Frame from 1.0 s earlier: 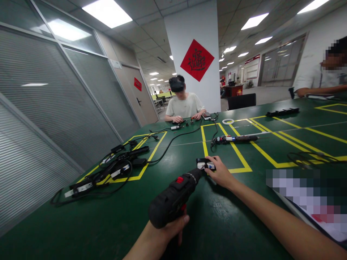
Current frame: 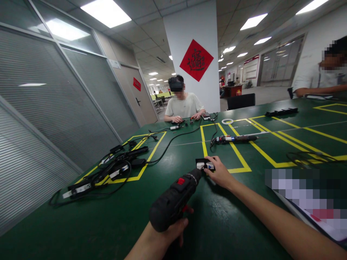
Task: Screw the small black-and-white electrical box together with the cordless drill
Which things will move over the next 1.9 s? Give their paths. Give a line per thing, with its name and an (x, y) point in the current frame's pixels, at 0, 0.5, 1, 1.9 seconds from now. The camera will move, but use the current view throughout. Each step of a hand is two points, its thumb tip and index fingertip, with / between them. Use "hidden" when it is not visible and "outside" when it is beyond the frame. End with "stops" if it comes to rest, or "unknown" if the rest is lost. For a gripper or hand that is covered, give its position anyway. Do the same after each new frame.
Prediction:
left hand: (191, 218)/(191, 206) (190, 216)/(189, 215) stops

